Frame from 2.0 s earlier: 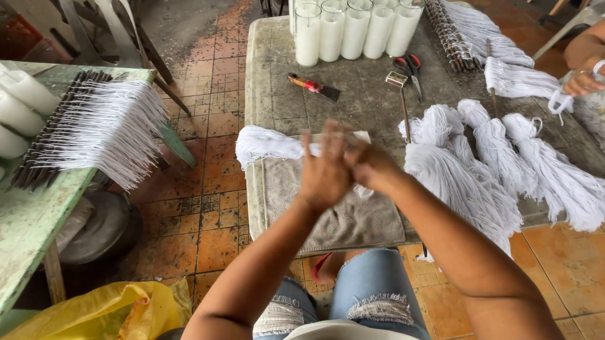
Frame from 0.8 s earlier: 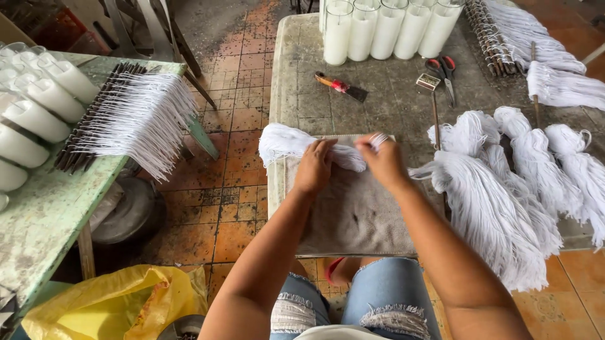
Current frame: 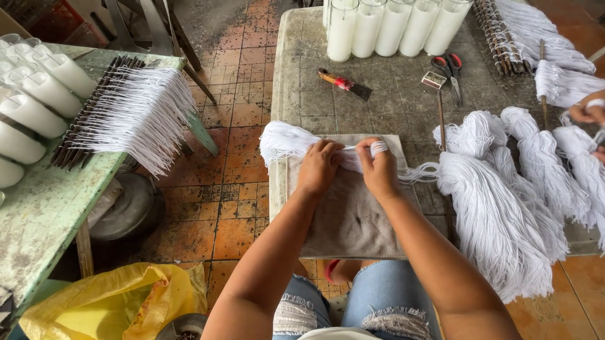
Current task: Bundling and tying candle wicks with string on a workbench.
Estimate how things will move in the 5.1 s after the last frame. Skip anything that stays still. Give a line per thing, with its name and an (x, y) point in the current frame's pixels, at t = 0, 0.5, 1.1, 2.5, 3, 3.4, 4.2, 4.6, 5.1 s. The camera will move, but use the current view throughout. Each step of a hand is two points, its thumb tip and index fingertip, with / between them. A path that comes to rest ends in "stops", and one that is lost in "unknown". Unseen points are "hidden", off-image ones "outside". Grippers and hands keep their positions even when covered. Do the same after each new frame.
bunch of looped white wicks: (379, 148) (382, 166) (380, 167) (565, 187) (500, 203) (506, 221) (486, 212) (521, 207) (488, 199)
single white wick string: (350, 147) hidden hidden hidden (400, 195) (392, 215) (382, 210) (383, 205) (379, 195)
left hand: (341, 157)/(342, 147) (340, 161)/(341, 153) (353, 166)/(352, 161) (362, 159)/(362, 148) (351, 182)/(345, 189) (331, 181)/(327, 182) (298, 184)/(296, 184) (299, 187)/(295, 183) (311, 178)/(310, 170)
right hand: (359, 146)/(359, 147) (361, 169)/(359, 162) (359, 171)/(358, 149) (532, 170)/(524, 152) (471, 204)/(473, 207) (481, 222)/(482, 227) (460, 212)/(454, 197) (483, 204)/(487, 184) (439, 192)/(452, 187)

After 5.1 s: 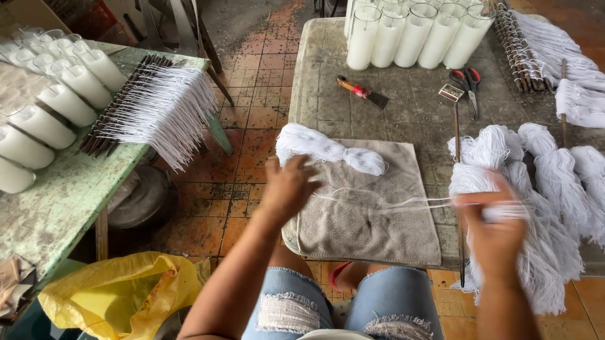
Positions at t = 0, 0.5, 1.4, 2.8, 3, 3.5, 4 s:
bunch of looped white wicks: (503, 212) (432, 215) (411, 206) hidden (573, 134) (422, 156) hidden
single white wick string: (392, 201) (378, 206) (380, 200) hidden hidden hidden hidden
left hand: (325, 180)/(324, 173) (384, 209)/(380, 207) (374, 201)/(375, 198) (392, 213)/(394, 212) (370, 164)/(372, 163) (359, 165)/(362, 153) (364, 163)/(367, 147)
right hand: (453, 202)/(466, 198) (389, 208)/(410, 177) (388, 201)/(384, 203) unknown

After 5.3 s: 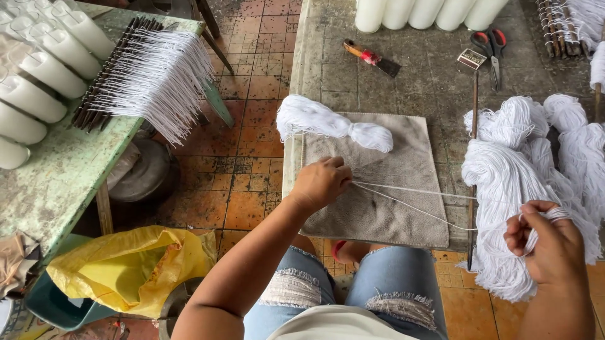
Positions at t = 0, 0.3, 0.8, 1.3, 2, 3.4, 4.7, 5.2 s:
bunch of looped white wicks: (550, 219) (556, 223) (546, 224) (555, 229) (422, 179) (383, 168) (388, 187) (382, 215)
single white wick string: (421, 201) (415, 197) (414, 204) (420, 177) (375, 189) (346, 215) (349, 220) (351, 224)
left hand: (350, 179)/(344, 179) (336, 167)/(334, 166) (331, 175)/(325, 170) (325, 168)/(323, 165) (378, 177)/(376, 174) (449, 276)/(458, 273) (381, 163)/(378, 163) (385, 198)/(387, 191)
right hand: (524, 208)/(527, 210) (530, 213)/(533, 220) (518, 217)/(523, 214) (587, 201)/(594, 203) (384, 172)/(392, 159) (354, 158)/(357, 156) (372, 140)/(372, 138) (376, 183)/(367, 182)

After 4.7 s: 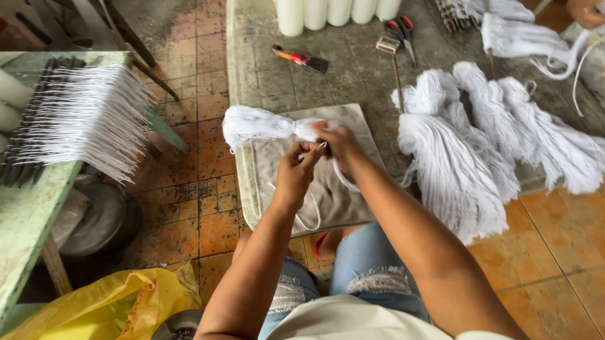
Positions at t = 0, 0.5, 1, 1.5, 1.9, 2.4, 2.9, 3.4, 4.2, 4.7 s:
bunch of looped white wicks: (338, 170) (335, 195) (354, 156) (359, 155) (352, 164) (367, 111) (332, 135) (348, 133) (353, 131) (355, 132)
single white wick string: (307, 208) (307, 209) (328, 167) (327, 161) (328, 159) hidden hidden hidden hidden hidden
left hand: (321, 147)/(319, 148) (330, 176)/(330, 170) (322, 167)/(320, 165) (330, 166)/(326, 164) (329, 155)/(328, 155) (336, 159)/(338, 140) (498, 317)/(515, 270) (319, 141)/(311, 121) (311, 145)/(312, 126) (310, 145)/(311, 124)
right hand: (313, 129)/(314, 128) (323, 167)/(316, 168) (331, 158)/(330, 162) (338, 154)/(339, 160) (345, 175)/(335, 125) (357, 59)/(351, 43) (287, 155)/(292, 151) (304, 138)/(305, 130) (338, 142)/(338, 138) (335, 140)/(338, 137)

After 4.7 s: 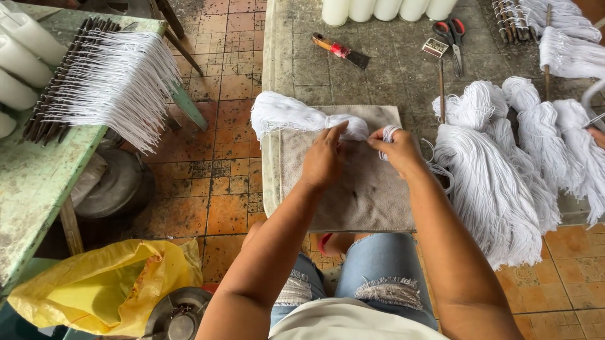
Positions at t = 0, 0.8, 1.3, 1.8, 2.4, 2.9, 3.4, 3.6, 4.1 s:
bunch of looped white wicks: (389, 136) (419, 144) (470, 187) (509, 238) (518, 237) (511, 229) (404, 192) (409, 182) (375, 201)
single white wick string: hidden (383, 133) (375, 160) (387, 186) (399, 190) (420, 166) (317, 171) (356, 182) (346, 177)
left hand: (342, 144)/(346, 122) (340, 144)/(342, 118) (428, 184)/(437, 147) (313, 155)/(306, 158) (327, 164)/(323, 164) (326, 153)/(322, 148) (369, 179)/(378, 169) (361, 183)/(365, 179) (366, 190)/(369, 189)
right hand: (367, 141)/(370, 138) (417, 133)/(416, 135) (448, 196)/(445, 193) (510, 206)/(508, 212) (522, 204)/(522, 201) (559, 195)/(571, 188) (370, 187)/(376, 164) (367, 182)/(373, 162) (375, 177)/(366, 179)

